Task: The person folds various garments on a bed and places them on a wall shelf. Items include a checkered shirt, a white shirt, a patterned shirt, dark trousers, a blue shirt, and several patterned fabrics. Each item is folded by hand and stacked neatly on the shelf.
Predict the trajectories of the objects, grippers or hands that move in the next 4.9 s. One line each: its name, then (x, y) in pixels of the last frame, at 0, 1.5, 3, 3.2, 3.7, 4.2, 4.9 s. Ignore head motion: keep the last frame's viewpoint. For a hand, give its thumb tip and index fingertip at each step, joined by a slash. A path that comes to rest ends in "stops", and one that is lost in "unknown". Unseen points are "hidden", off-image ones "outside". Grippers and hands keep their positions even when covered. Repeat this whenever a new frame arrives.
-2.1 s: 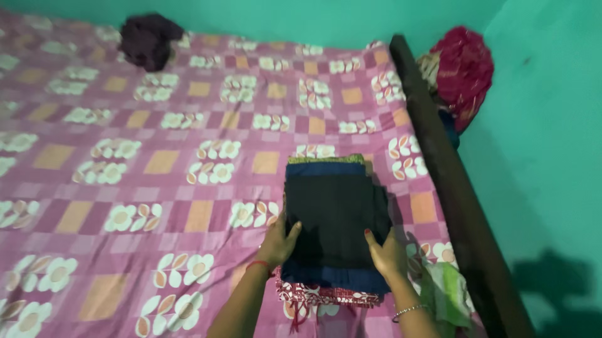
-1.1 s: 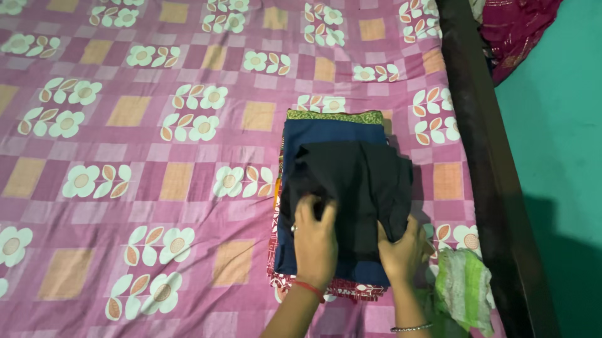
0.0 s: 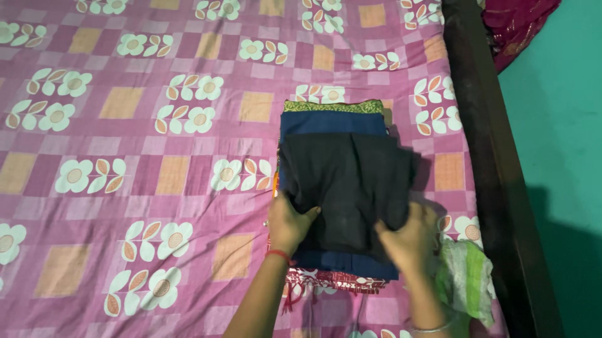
folded black trousers: (348, 192) (345, 227) outside hidden hidden hidden hidden
left hand: (318, 208)/(288, 186) (304, 221)/(298, 204) outside/(245, 198) unknown
right hand: (380, 222)/(402, 202) (400, 240)/(401, 230) outside unknown

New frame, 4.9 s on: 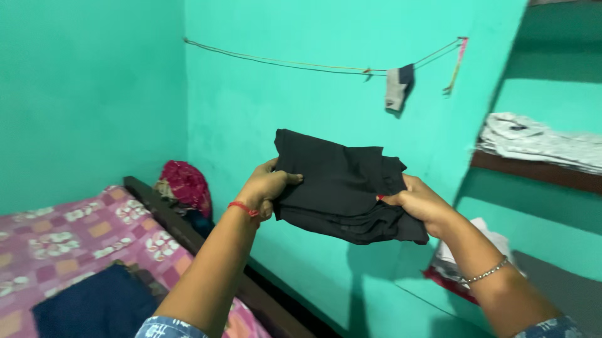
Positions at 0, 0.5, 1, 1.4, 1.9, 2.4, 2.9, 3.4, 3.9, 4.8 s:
folded black trousers: (342, 189) (472, 206) (537, 212) outside outside outside outside outside outside outside
left hand: (298, 177)/(290, 162) (424, 188)/(411, 170) (481, 188)/(471, 166) (565, 181)/(556, 160) outside outside outside outside outside outside
right hand: (383, 199)/(375, 185) (531, 229)/(516, 208) outside/(595, 223) outside outside outside outside outside outside outside

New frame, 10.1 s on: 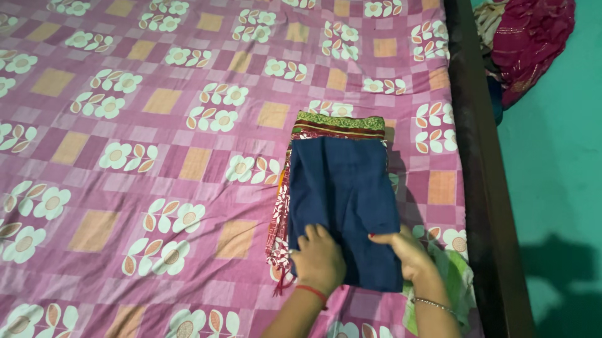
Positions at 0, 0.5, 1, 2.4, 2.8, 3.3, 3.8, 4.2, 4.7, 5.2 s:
folded navy blue garment: (342, 210) (336, 204) (331, 226) outside hidden hidden hidden hidden hidden hidden
left hand: (337, 247)/(316, 230) (299, 223)/(320, 236) (288, 235)/(301, 237) outside unknown
right hand: (371, 236)/(370, 225) (354, 194)/(349, 182) (366, 250)/(361, 250) unknown

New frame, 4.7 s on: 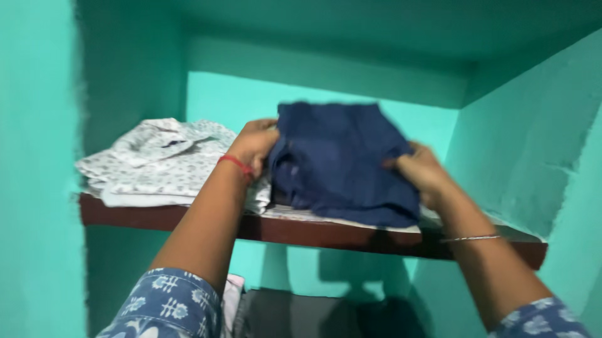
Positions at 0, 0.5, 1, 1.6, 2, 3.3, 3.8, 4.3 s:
folded navy blue garment: (342, 163) (377, 186) (366, 185) (343, 174) (316, 174) hidden hidden hidden
left hand: (279, 137)/(286, 127) (346, 140)/(336, 133) (370, 173)/(352, 164) (333, 159)/(315, 169) (293, 189)/(285, 159) unknown
right hand: (387, 163)/(389, 150) (382, 147)/(404, 140) (366, 176)/(359, 177) (340, 157)/(345, 159) (314, 168)/(328, 159) unknown

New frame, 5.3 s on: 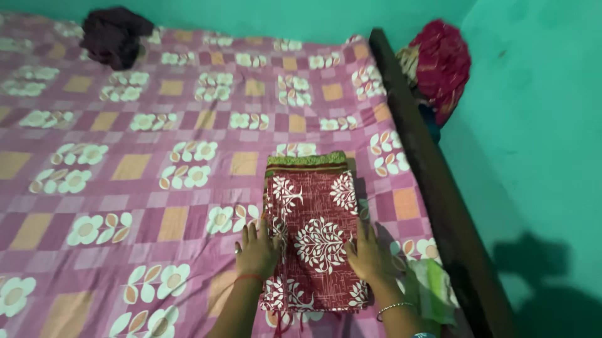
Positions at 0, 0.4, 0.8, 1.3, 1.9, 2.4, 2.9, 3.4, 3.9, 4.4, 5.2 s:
maroon cloth with white tree print: (314, 240) (314, 230) (312, 228) (315, 228) (318, 226) (320, 207) (347, 230) (475, 321) outside hidden hidden
left hand: (279, 235)/(262, 216) (286, 233)/(262, 223) (285, 233)/(263, 223) (291, 240)/(276, 218) (294, 240)/(276, 215) (260, 205)/(261, 173) (226, 208)/(193, 126) (313, 266)/(286, 149) outside/(495, 258) unknown
right hand: (346, 240)/(360, 214) (334, 236)/(362, 213) (333, 235)/(358, 219) (341, 243)/(342, 235) (345, 237)/(344, 228) (371, 208)/(361, 184) (456, 252)/(433, 176) outside unknown

